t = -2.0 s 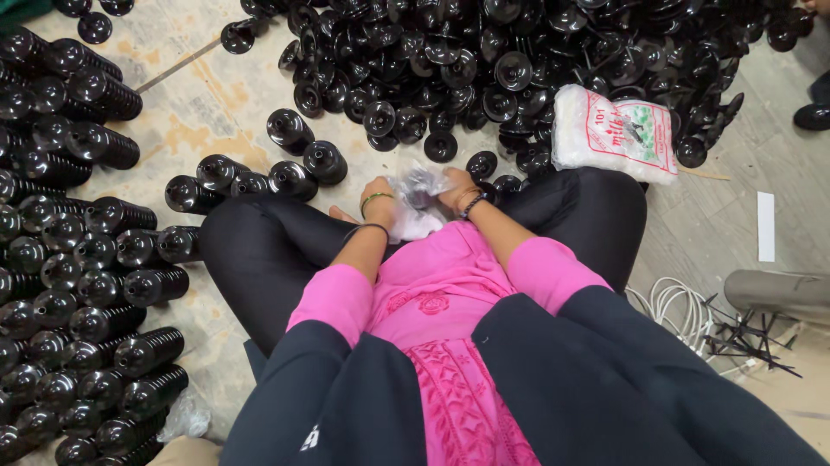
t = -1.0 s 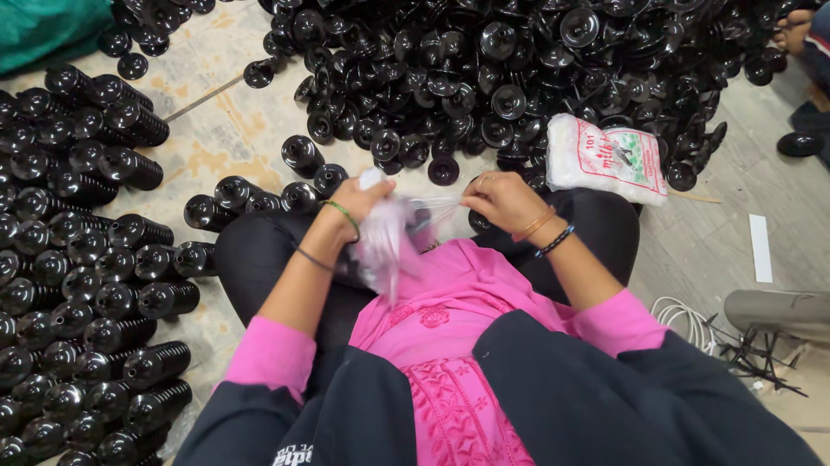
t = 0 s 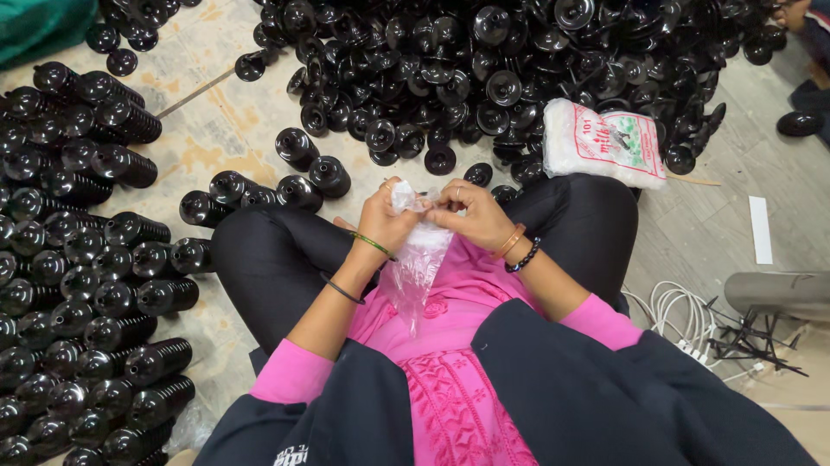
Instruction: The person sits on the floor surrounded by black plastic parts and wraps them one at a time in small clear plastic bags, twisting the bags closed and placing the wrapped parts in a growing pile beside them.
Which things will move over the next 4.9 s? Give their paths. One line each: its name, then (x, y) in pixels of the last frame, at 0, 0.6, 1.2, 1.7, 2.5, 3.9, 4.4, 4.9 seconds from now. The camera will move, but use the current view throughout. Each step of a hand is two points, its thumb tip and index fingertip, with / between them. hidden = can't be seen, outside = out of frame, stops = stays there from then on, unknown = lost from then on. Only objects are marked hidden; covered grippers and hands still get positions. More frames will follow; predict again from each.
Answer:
bunch of clear plastic bags: (418, 230) (422, 230) (418, 243) (408, 240) (417, 255) (419, 247) (417, 223) (380, 244)
stack of black plastic discs: (438, 207) (431, 205) (424, 203) (427, 197) (444, 243) (437, 228) (425, 206) (461, 164)
small clear plastic bag: (433, 205) (430, 217) (424, 203) (427, 200) (443, 238) (435, 223) (425, 206) (461, 164)
left hand: (427, 203)/(416, 201) (423, 219)/(417, 206) (417, 205)/(418, 204) (417, 208)/(414, 203) (433, 226)/(427, 214) (416, 207)/(416, 200) (417, 202)/(412, 201) (354, 206)/(365, 209)
right hand: (433, 219)/(431, 204) (437, 212)/(440, 211) (439, 213)/(431, 197) (446, 224)/(434, 215) (444, 213)/(440, 205) (440, 207)/(440, 199) (445, 204)/(451, 203) (415, 176)/(416, 156)

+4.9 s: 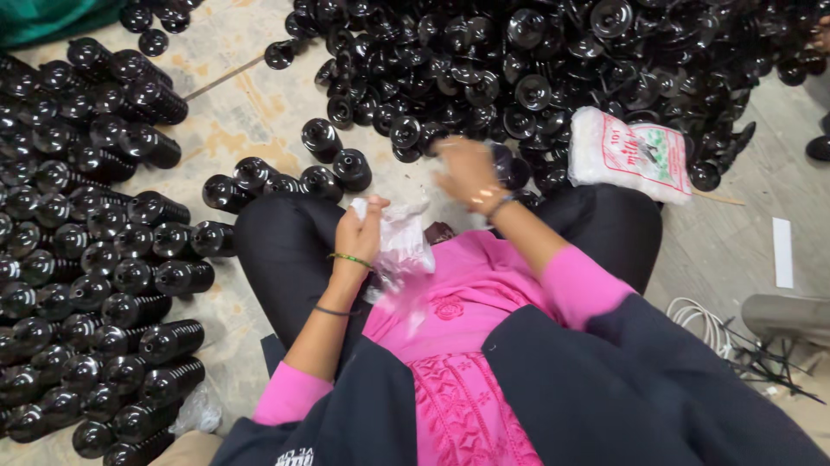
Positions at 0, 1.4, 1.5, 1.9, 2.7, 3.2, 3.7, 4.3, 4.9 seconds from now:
bunch of clear plastic bags: (399, 241) (419, 224) (421, 236) (402, 314) (419, 227) (401, 197) (401, 224) (442, 257) (446, 230)
stack of black plastic discs: (351, 170) (351, 170) (351, 170) (351, 170) (427, 196) (435, 192) (430, 159) (446, 184) (466, 213)
small clear plastic bag: hidden (402, 238) (402, 246) (426, 250) (426, 203) (434, 199) (432, 162) (463, 215) (463, 212)
left hand: (377, 201)/(386, 204) (417, 196)/(411, 209) (421, 204)/(419, 213) (399, 270)/(403, 277) (411, 196)/(403, 194) (416, 166)/(427, 166) (415, 195)/(407, 190) (463, 221)/(464, 217) (453, 207)/(444, 203)
right hand: (437, 175)/(440, 155) (444, 184)/(441, 186) (449, 184)/(447, 191) (470, 256)/(473, 261) (441, 178)/(446, 184) (451, 163)/(449, 163) (479, 189)/(486, 189) (472, 208)/(475, 205) (463, 214)/(466, 210)

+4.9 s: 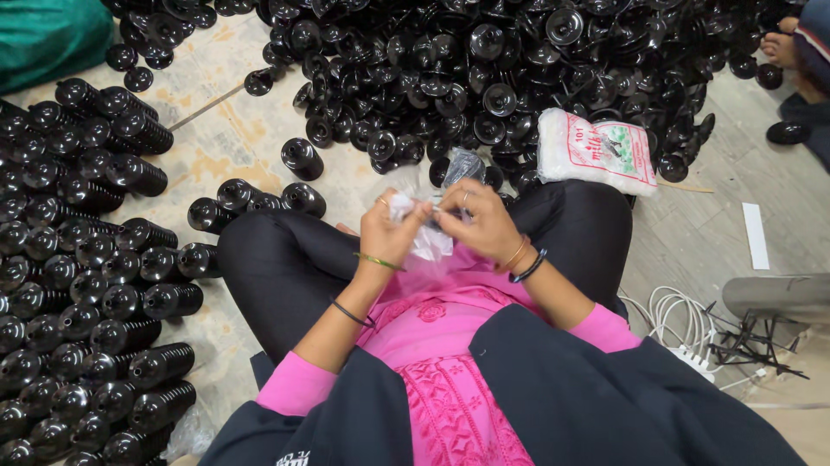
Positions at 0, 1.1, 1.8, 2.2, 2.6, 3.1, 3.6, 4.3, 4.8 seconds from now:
bunch of clear plastic bags: (423, 233) (422, 258) (412, 212) (418, 240) (378, 213) (423, 253) (373, 248) (366, 216) (385, 216)
stack of black plastic discs: (438, 215) (422, 204) (441, 232) (441, 212) (443, 230) (431, 204) (433, 168) stops
small clear plastic bag: (438, 215) (423, 204) (441, 232) (441, 212) (440, 230) (431, 204) (433, 168) stops
left hand: (427, 210)/(418, 207) (419, 209)/(413, 211) (430, 221)/(421, 214) (429, 215)/(422, 216) (427, 225)/(426, 216) (422, 207)/(416, 208) (346, 202)/(359, 207) (360, 195)/(356, 184) (387, 195)/(379, 195)
right hand: (437, 216)/(439, 212) (444, 207)/(444, 203) (443, 215)/(438, 210) (440, 222)/(441, 216) (440, 217)/(439, 214) (440, 209)/(441, 206) (389, 168)/(393, 149) (401, 197)/(387, 174) (406, 191)/(403, 189)

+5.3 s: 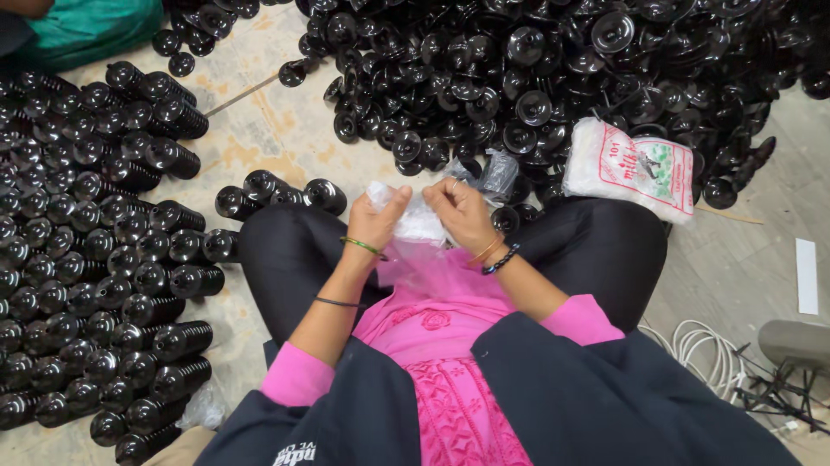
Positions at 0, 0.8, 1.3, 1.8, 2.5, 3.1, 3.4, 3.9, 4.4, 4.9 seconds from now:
bunch of clear plastic bags: (410, 220) (378, 291) (412, 243) (411, 246) (417, 243) (408, 250) (381, 290) (375, 309) (410, 237) (415, 240)
stack of black plastic discs: (324, 156) (324, 156) (420, 212) (427, 220) hidden hidden hidden (410, 211) (416, 211) (421, 213)
small clear plastic bag: (421, 252) (401, 296) (416, 218) (426, 222) (429, 181) (429, 162) (424, 222) (417, 288) (416, 216) (422, 216)
left hand: (407, 191)/(405, 202) (381, 269)/(386, 263) (403, 210)/(395, 207) (409, 228)/(400, 226) (402, 207)/(394, 206) (391, 205)/(405, 204) (372, 236)/(381, 237) (379, 280)/(383, 275) (398, 200)/(393, 208) (404, 196)/(395, 195)
right hand: (427, 195)/(428, 201) (435, 255)/(431, 254) (437, 194)/(443, 204) (444, 218)/(443, 228) (450, 197)/(448, 211) (449, 180)/(439, 185) (448, 202)/(431, 217) (456, 273)/(461, 275) (429, 192)/(428, 196) (435, 194)/(434, 198)

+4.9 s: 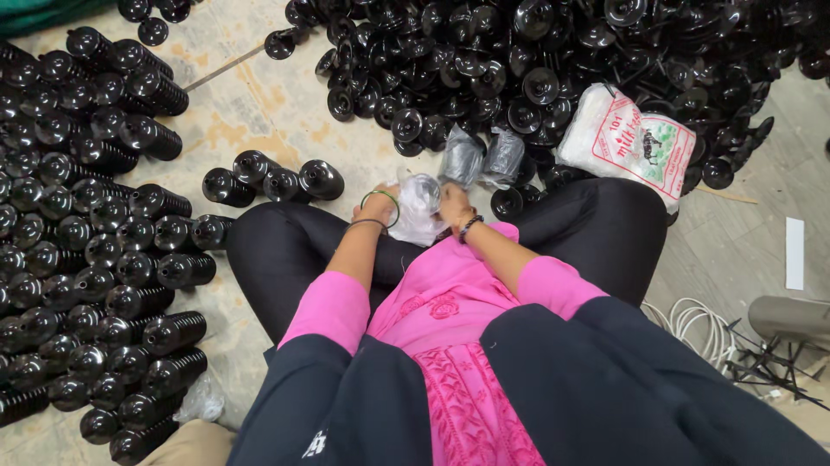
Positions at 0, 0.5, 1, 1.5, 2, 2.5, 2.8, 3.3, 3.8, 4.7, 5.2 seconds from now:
bunch of clear plastic bags: (412, 223) (369, 225) (413, 232) (427, 263) (428, 252) (394, 207) (423, 245) (420, 248) (436, 261) (428, 248) (428, 248)
stack of black plastic discs: (420, 195) (425, 195) (431, 222) (437, 223) (445, 225) (444, 222) (444, 220) (441, 216) (455, 252) (451, 245) (448, 240)
small clear plastic bag: (420, 198) (429, 208) (433, 241) (463, 269) (459, 257) (460, 283) (452, 244) (445, 233) (457, 267) (452, 259) (449, 244)
left hand: (402, 178)/(391, 176) (390, 198)/(390, 189) (413, 189)/(418, 191) (445, 231)/(433, 226) (431, 217)/(423, 213) (433, 236)/(436, 232) (426, 206)/(424, 205) (417, 209)/(402, 216) (445, 223)/(437, 217) (435, 227)/(431, 215) (427, 204)/(423, 205)
right hand: (435, 175)/(433, 179) (456, 174)/(450, 174) (458, 240)/(452, 234) (452, 222)/(444, 207) (447, 230)/(452, 226) (451, 226)/(455, 222) (444, 220)/(442, 201) (461, 197)/(466, 198) (454, 209)/(453, 207) (450, 221)/(450, 216) (452, 214)/(456, 211)

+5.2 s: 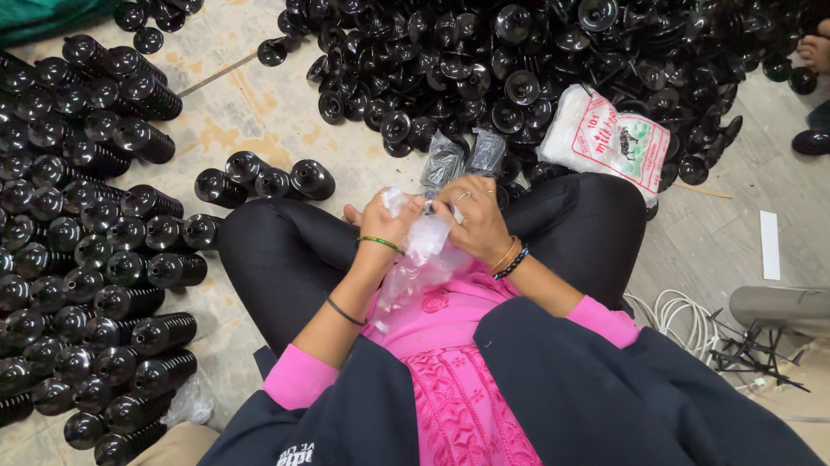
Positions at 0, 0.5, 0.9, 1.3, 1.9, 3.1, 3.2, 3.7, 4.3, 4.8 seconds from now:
bunch of clear plastic bags: (418, 243) (262, 290) (241, 277) (273, 248) (313, 212) (401, 219) (410, 210) (406, 221) (391, 203) (395, 295)
stack of black plastic discs: (431, 210) (501, 183) stops
stack of black plastic discs: (246, 168) (246, 168) (239, 164) (268, 157) (358, 154) (373, 156) stops
stack of black plastic discs: (218, 188) (218, 188) (218, 188) (236, 162) (250, 143) stops
stack of black plastic discs: (201, 232) (201, 232) (215, 235) (261, 196) (342, 173) (342, 147) stops
small clear plastic bag: (431, 210) (501, 183) stops
small clear plastic bag: hidden hidden hidden hidden hidden hidden hidden (416, 244) (415, 252) (420, 281)
left hand: (415, 199)/(412, 201) (239, 254)/(225, 245) (253, 262)/(215, 254) (287, 218)/(262, 187) (331, 201)/(334, 167) (391, 182)/(390, 182) (402, 180)/(396, 180) (406, 200)/(397, 192) (406, 190)/(403, 201) (389, 248)/(398, 266)
right hand: (440, 207)/(444, 203) (450, 177)/(458, 156) (234, 187)/(224, 145) (265, 178)/(271, 161) (367, 171)/(378, 141) (450, 167)/(448, 160) (443, 178)/(437, 163) (427, 194)/(425, 186) (439, 176)/(435, 184) (448, 224)/(451, 236)

